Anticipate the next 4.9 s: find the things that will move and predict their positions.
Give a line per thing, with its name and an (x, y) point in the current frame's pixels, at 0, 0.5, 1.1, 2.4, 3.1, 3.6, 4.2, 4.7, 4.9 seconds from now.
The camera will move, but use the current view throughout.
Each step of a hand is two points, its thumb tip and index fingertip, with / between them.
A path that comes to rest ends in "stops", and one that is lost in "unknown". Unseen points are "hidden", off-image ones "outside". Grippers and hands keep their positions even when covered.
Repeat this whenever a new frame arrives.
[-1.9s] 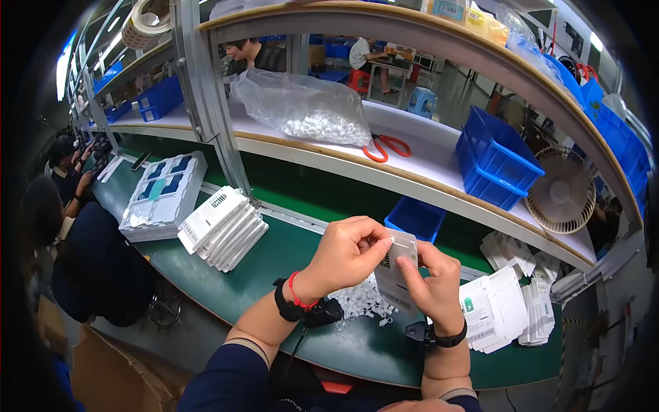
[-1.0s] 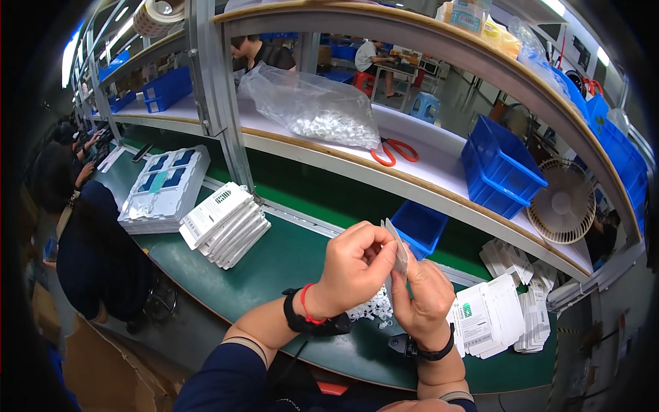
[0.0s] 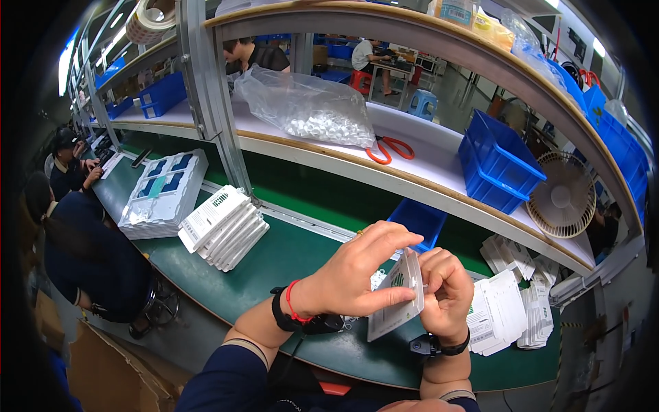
white battery packaging box: (397, 295) (390, 294) (376, 271) (373, 279) (388, 280) (394, 285) (404, 280) (422, 269) (410, 251)
small white plastic hang hook: hidden hidden hidden hidden (398, 251) (399, 261) (411, 262) hidden hidden
left hand: (410, 292)/(421, 235) (406, 291)/(413, 243) (366, 285)/(379, 184) (340, 332)/(399, 205) (385, 312)/(420, 237) (398, 335)/(414, 231) (391, 312)/(424, 243) (408, 286)/(403, 279) (391, 261)/(396, 259)
right hand: (423, 289)/(430, 288) (417, 279)/(426, 275) (395, 280)/(381, 264) (383, 295)/(383, 273) (392, 295)/(397, 271) (391, 301)/(419, 275) (418, 281)/(417, 266) (458, 271)/(444, 263) (401, 279)/(402, 270)

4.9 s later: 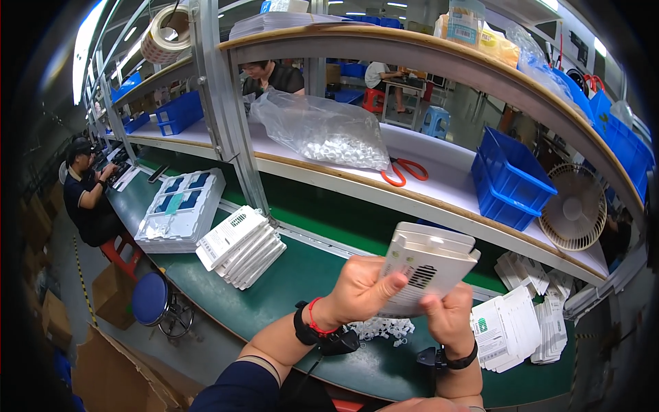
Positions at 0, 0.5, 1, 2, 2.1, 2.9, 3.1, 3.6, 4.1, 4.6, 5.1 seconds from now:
white battery packaging box: (424, 272) (433, 263) (442, 261) (428, 270) (426, 265) (422, 260) (423, 264) (407, 269) (405, 264) (424, 262) (423, 263)
small white plastic hang hook: hidden hidden hidden hidden hidden (437, 245) (438, 252) (436, 264) (434, 276) hidden hidden
left hand: (405, 282)/(410, 280) (404, 274)/(406, 279) (411, 272)/(412, 281) (424, 283)/(419, 227) (422, 296)/(419, 221) (418, 293)/(418, 220) (418, 292)/(422, 228) (408, 292)/(416, 223) (399, 286)/(436, 253) (392, 285)/(413, 226) (392, 286)/(411, 226)
right hand: (415, 299)/(416, 291) (415, 300)/(410, 286) (428, 297)/(424, 273) (447, 273)/(440, 264) (432, 273)/(427, 270) (451, 273)/(438, 244) (454, 277)/(447, 236) (442, 278)/(434, 244) (423, 277)/(429, 267) (463, 258)/(461, 261) (459, 259)/(457, 253)

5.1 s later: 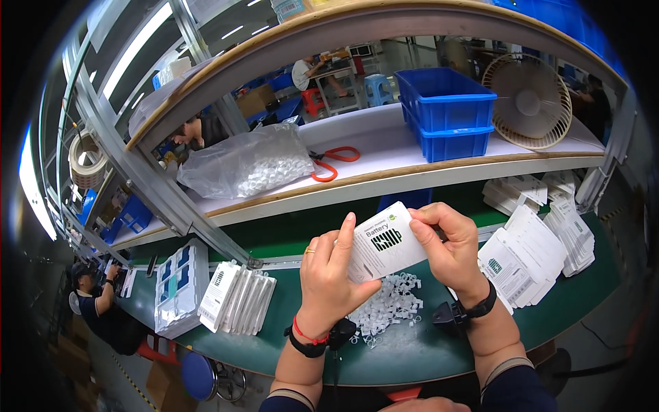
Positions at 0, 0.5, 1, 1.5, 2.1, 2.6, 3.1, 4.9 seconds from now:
white battery packaging box: (381, 245) (376, 238) (390, 223) (386, 225) (407, 257) (407, 266) stops
small white plastic hang hook: hidden hidden hidden (417, 188) (415, 193) (411, 203) (412, 209) (414, 210)
left hand: (369, 277)/(351, 215) (379, 268)/(346, 213) (383, 264)/(339, 207) (379, 266)/(335, 210) (385, 253)/(358, 207) (383, 265)/(365, 213) (386, 268)/(373, 224) (385, 267)/(374, 226)
right hand: (414, 224)/(411, 219) (405, 236)/(402, 200) (444, 208)/(436, 202) (440, 211)/(432, 199) (443, 212)/(437, 191) (439, 220)/(433, 200) (441, 223)/(435, 204) (442, 224)/(438, 208)

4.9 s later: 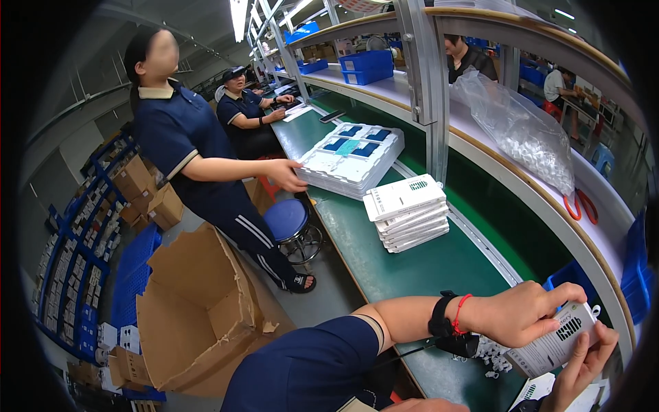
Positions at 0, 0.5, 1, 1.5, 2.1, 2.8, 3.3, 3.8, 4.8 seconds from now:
left hand: (552, 326)/(580, 293) (551, 330)/(578, 292) (548, 325)/(575, 286) (543, 325)/(571, 289) (544, 321)/(571, 284) (553, 322)/(580, 282) (557, 322)/(585, 276) (550, 326)/(579, 294) (548, 329)/(578, 297)
right hand: (589, 338)/(597, 325) (593, 333)/(600, 320) (581, 331)/(590, 324) (579, 331)/(588, 327) (577, 329)/(588, 324) (586, 329)/(596, 321) stops

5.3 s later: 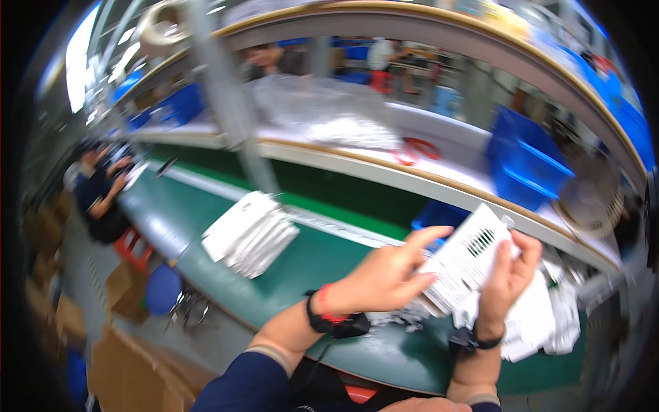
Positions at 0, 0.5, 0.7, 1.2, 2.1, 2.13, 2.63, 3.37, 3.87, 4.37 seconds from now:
white battery packaging box: (466, 260) (454, 246) (450, 238) (386, 250) (246, 207) (246, 207) (246, 207) (237, 212) (102, 337) hidden
stack of white battery boxes: (250, 234) (250, 234) (250, 234) (250, 234) (250, 234) (250, 234) (260, 234) (249, 239) (116, 349) hidden
small white plastic hang hook: (507, 221) (521, 225) (515, 226) (435, 239) hidden hidden hidden hidden hidden hidden
left hand: (433, 278)/(444, 229) (413, 249)/(423, 237) (401, 231)/(407, 211) (374, 293)/(367, 230) (224, 257)/(227, 257) (226, 257)/(229, 257) (235, 249)/(245, 244) (223, 248)/(240, 245) (119, 367)/(121, 350) (154, 368)/(157, 368)
right hand: (505, 246)/(512, 237) (510, 242)/(524, 234) (501, 242)/(513, 234) (427, 274)/(443, 253) (438, 276)/(446, 280) (439, 276)/(447, 281) (446, 273)/(453, 278) (447, 266)/(452, 273) (444, 256)/(446, 262) (433, 275)/(442, 280)

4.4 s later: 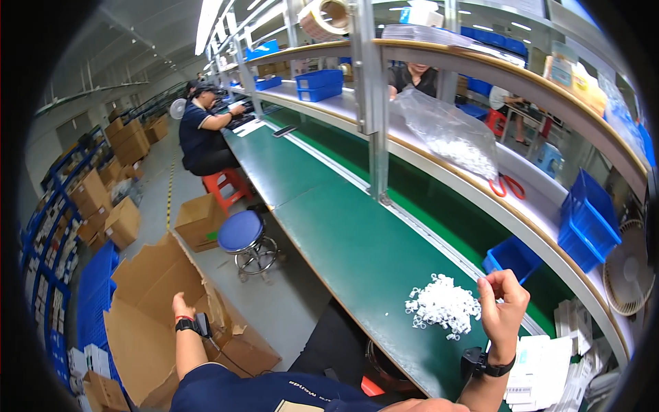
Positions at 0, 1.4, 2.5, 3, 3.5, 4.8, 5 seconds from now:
white battery packaging box: hidden (492, 355) (528, 276) (500, 271) (498, 269) (485, 280) (481, 280)
left hand: (180, 289)/(182, 291) (446, 294)/(446, 288) (483, 255)/(491, 251) (486, 261)/(498, 254) (487, 265)/(491, 261) (484, 255)/(484, 255) (482, 256)/(482, 254)
right hand: (482, 281)/(488, 287) (483, 363)/(508, 361) (537, 285)/(538, 270) (494, 274)/(500, 262) (492, 274)/(500, 261) (491, 280)/(497, 257) (484, 283)/(495, 251)

